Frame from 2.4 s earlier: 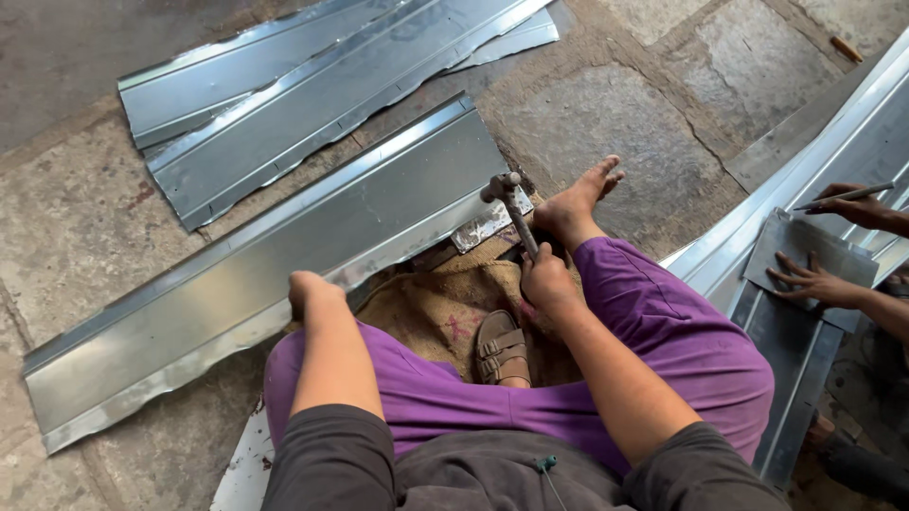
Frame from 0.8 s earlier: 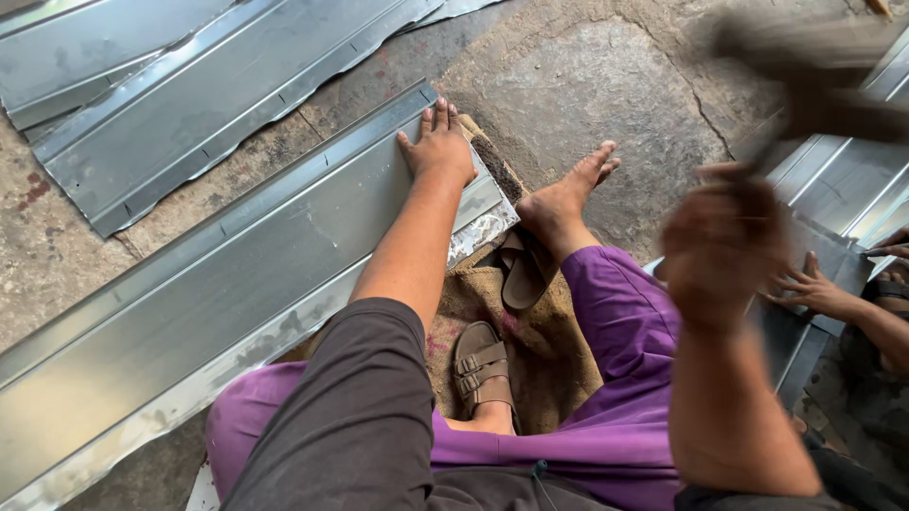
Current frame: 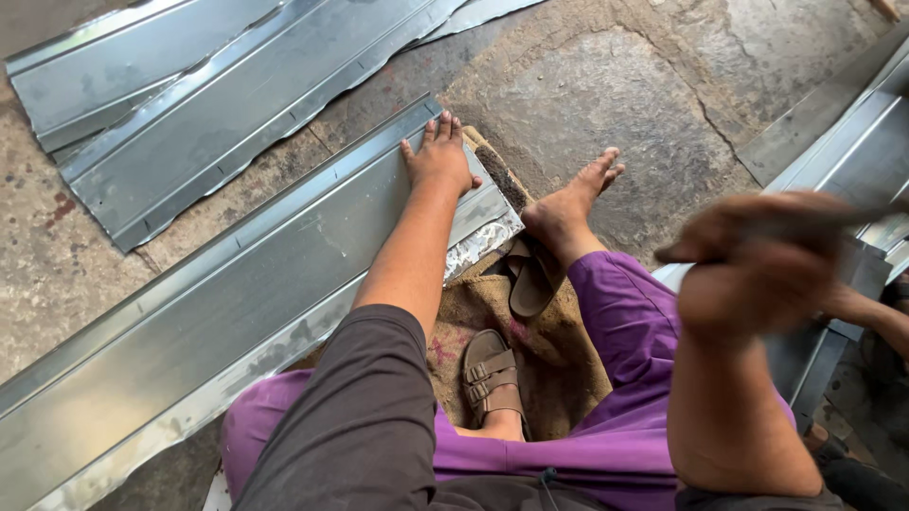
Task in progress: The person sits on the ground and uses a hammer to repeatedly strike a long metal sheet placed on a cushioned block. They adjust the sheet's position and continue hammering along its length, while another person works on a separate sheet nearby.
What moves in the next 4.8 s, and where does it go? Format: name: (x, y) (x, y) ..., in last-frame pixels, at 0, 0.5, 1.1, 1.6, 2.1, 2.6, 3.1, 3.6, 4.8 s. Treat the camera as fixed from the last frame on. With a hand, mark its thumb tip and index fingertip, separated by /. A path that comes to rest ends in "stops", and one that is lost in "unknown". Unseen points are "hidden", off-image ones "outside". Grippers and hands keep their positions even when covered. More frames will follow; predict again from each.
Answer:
ball-peen hammer: (838, 220) (651, 174) (576, 193) (537, 224) (545, 224) (566, 213) (538, 234) (631, 252) (593, 262)
long ribbed metal sheet: (220, 329) (219, 327) (224, 326) (226, 330) (224, 326) (225, 325) (226, 330) (221, 259) (377, 87)
left hand: (480, 184)/(453, 114) (481, 184)/(454, 116) (478, 183)/(453, 117) (479, 184)/(452, 120) (475, 188)/(450, 125) (474, 188)/(449, 126) (481, 190)/(458, 127) (489, 226)/(490, 161) (430, 328)/(476, 284)
right hand: (751, 238)/(742, 198) (670, 223)/(644, 222) (588, 233)/(585, 228) (555, 239)/(552, 238) (557, 248)/(554, 251) (568, 245)/(564, 247) (550, 254)/(548, 257) (613, 253)/(615, 262) (576, 270)/(582, 281)

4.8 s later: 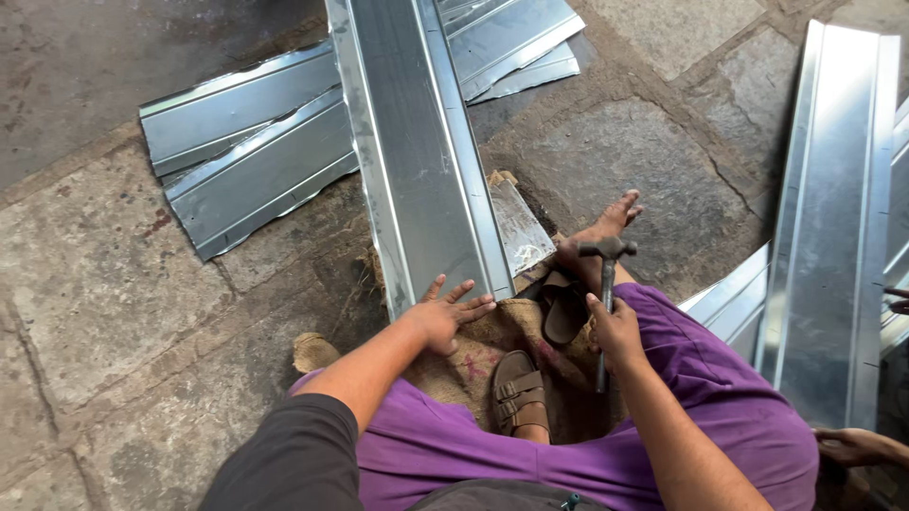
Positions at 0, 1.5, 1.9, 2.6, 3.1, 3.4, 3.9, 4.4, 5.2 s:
ball-peen hammer: (606, 288) (534, 274) (713, 226) (756, 209) (595, 228) (525, 283) (542, 254) (520, 273) (535, 276)
long ribbed metal sheet: (415, 121) (396, 141) (397, 138) (394, 133) (396, 135) (399, 138) (398, 133) (399, 138) (405, 142)
left hand: (447, 342)/(493, 304) (388, 244)/(378, 255) (392, 223)/(374, 246) (389, 223)/(372, 243) (389, 221)/(373, 243) (391, 222)/(374, 244) stops
right hand: (590, 295)/(596, 306) (538, 301)/(545, 303) (629, 286)/(628, 271) (639, 261)/(635, 274) (576, 270)/(575, 268) (541, 300)/(546, 299) (546, 277)/(549, 275) (531, 284)/(535, 281) (541, 301)/(552, 298)

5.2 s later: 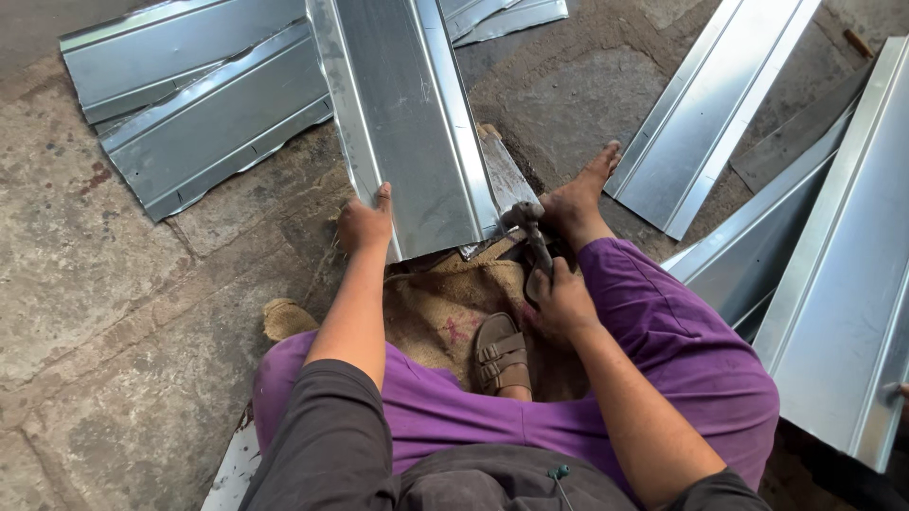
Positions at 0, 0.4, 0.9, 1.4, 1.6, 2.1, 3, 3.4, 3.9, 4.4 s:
ball-peen hammer: (535, 243) (570, 214) (799, 318) (835, 221) (641, 253) (757, 253) (530, 177) (559, 180) (640, 216) (617, 218)
long ribbed metal sheet: (399, 92) (411, 119) (414, 116) (410, 108) (407, 110) (405, 111) (402, 106) (398, 108) (398, 112) (378, 106)
left hand: (389, 184)/(367, 207) (417, 237)/(394, 260) (421, 235)/(375, 241) (423, 237)/(377, 241) (424, 238)/(379, 244) (421, 236)/(377, 240) (415, 235)/(371, 239) (413, 235)/(372, 242) (410, 233)/(367, 238) (395, 232)/(356, 241)
right hand: (541, 269)/(552, 265) (568, 241)/(572, 240) (687, 242)/(681, 215) (689, 211)/(670, 214) (574, 219)/(582, 213) (635, 200)/(629, 196) (532, 201)/(542, 197) (544, 205)/(553, 189) (581, 216)/(583, 217) (569, 233)/(571, 231)

